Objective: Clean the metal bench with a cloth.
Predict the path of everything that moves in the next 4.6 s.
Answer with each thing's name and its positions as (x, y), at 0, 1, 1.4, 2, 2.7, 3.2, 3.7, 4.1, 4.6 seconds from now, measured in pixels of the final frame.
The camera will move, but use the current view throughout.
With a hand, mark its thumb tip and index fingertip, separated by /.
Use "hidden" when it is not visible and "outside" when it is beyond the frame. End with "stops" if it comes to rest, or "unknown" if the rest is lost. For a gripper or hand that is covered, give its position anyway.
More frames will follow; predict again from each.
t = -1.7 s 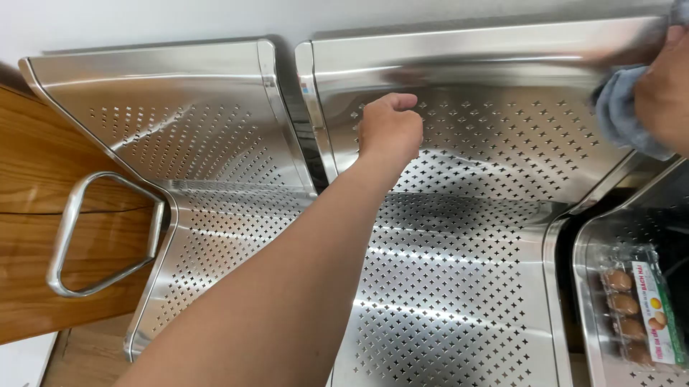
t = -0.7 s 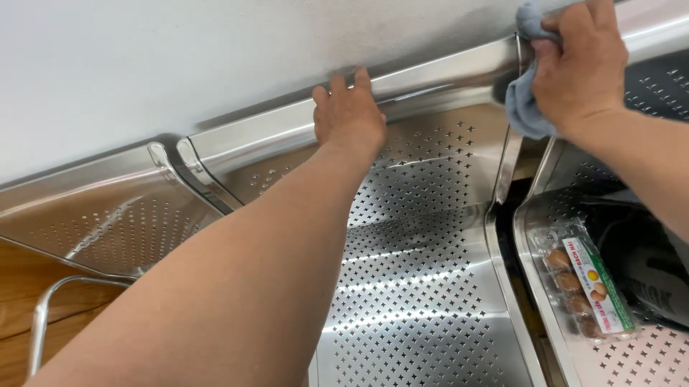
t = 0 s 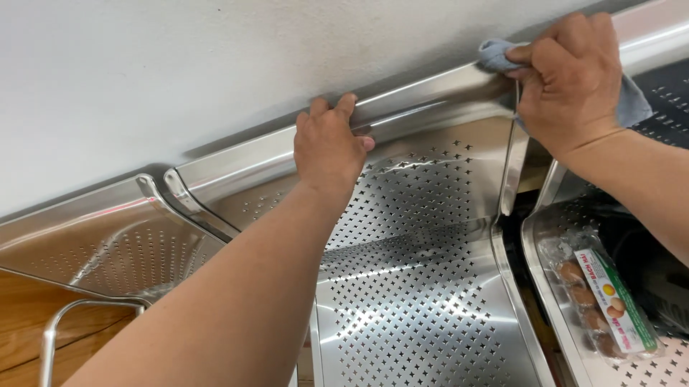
blue-gray cleaning cloth: (560, 82) (558, 122) (573, 155) (572, 128) (579, 84) (524, 115) (498, 130) (480, 303) (599, 205)
left hand: (369, 145)/(351, 98) (408, 134)/(389, 84) (448, 109)/(428, 56) (467, 108)/(445, 59) (472, 97)/(448, 51) (450, 201)/(424, 172) (400, 274)/(382, 251) (493, 292)/(429, 248) (666, 235)/(512, 173)
right hand: (530, 69)/(524, 72) (550, 122)/(537, 124) (580, 151)/(563, 152) (581, 111)/(589, 119) (589, 40)/(601, 34) unknown

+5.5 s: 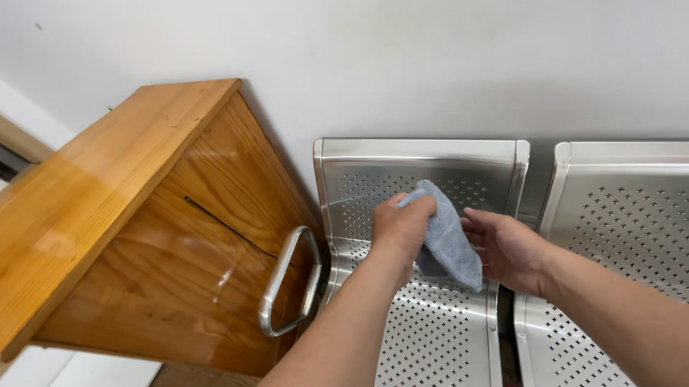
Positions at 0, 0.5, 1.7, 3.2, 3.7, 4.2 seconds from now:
blue-gray cleaning cloth: (446, 234) (389, 246) (294, 198) (400, 181) (360, 178) (376, 179)
left hand: (430, 206)/(424, 205) (361, 222)/(366, 216) (281, 174)/(275, 170) (398, 188)/(403, 173) (360, 173)/(362, 161) (373, 180)/(379, 165)
right hand: (467, 212)/(445, 232) (414, 218)/(399, 231) (461, 228)/(455, 231) (451, 231)/(450, 231) (496, 203)/(500, 209) (484, 206)/(487, 209)

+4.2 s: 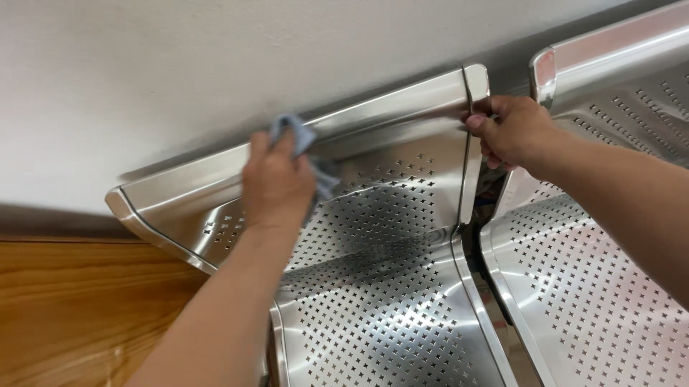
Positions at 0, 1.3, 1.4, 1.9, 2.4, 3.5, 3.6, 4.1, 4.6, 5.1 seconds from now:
blue-gray cleaning cloth: (304, 155) (428, 96) (459, 89) (396, 130) (372, 131) (181, 206) (172, 213) (322, 148) (463, 91) (485, 86)
left hand: (301, 159)/(296, 130) (417, 118)/(428, 88) (448, 115)/(462, 78) (385, 159)/(396, 120) (358, 160)/(371, 117) (173, 200)/(163, 181) (163, 205)/(149, 188) (318, 158)/(302, 130) (450, 124)/(454, 82) (464, 121)/(479, 77)
right hand: (470, 119)/(469, 119) (468, 129)/(468, 130) (468, 128)/(468, 124) (464, 129)/(464, 126) (465, 133)/(465, 129) (477, 129)/(473, 132) (479, 128)/(476, 133) (480, 127)/(479, 134) (474, 132)/(473, 132) (471, 135)/(474, 142)

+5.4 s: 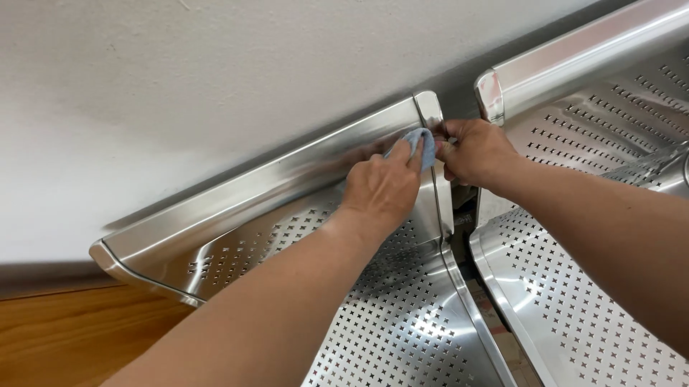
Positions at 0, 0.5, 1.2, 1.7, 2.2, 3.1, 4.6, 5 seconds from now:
blue-gray cleaning cloth: (420, 148) (415, 146) (271, 187) (137, 258) (353, 142) (231, 198) (140, 247) (162, 283)
left hand: (404, 174)/(420, 136) (409, 168)/(405, 127) (279, 209)/(243, 165) (157, 264)/(95, 246) (380, 172)/(326, 119) (256, 229)/(205, 179) (181, 270)/(110, 238) (196, 301)/(133, 271)
right hand: (432, 144)/(430, 141) (425, 147)/(429, 139) (429, 146)/(431, 142) (428, 142)/(434, 139) (430, 139)/(431, 134) (431, 138)/(431, 134) (296, 178)/(323, 160) (294, 178)/(324, 161)

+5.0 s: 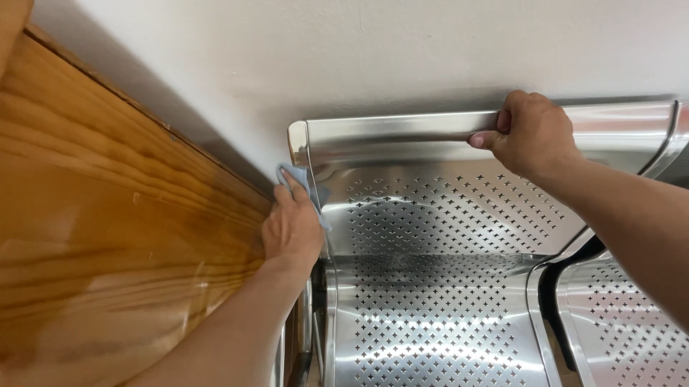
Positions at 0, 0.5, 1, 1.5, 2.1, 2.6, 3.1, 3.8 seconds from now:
blue-gray cleaning cloth: (299, 189) (299, 168) (308, 144) (322, 119) (326, 146) (317, 164) (294, 148) (402, 172)
left hand: (319, 219)/(281, 167) (313, 202)/(283, 152) (318, 180)/(298, 132) (335, 159)/(312, 106) (339, 181)/(317, 133) (337, 186)/(292, 148) (311, 177)/(282, 133) (408, 195)/(359, 159)
right hand: (470, 143)/(508, 138) (469, 143)/(507, 142) (467, 141)/(506, 137) (466, 143)/(502, 143) (466, 143)/(504, 141) (467, 141)/(504, 140) (469, 144)/(504, 143) (453, 129)/(476, 126)

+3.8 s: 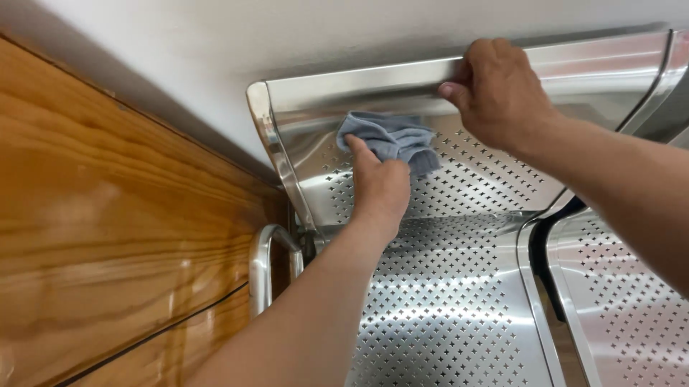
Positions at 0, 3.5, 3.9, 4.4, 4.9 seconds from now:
blue-gray cleaning cloth: (390, 141) (573, 119) (560, 109) (454, 94) (596, 99)
left hand: (397, 165)/(343, 130) (286, 120)/(247, 117) (283, 123)/(250, 118) (283, 121)/(247, 117) (279, 126)/(238, 124)
right hand: (442, 89)/(467, 84) (567, 123)/(578, 102) (563, 105)/(564, 101) (448, 85)/(446, 84) (622, 45)/(630, 44)

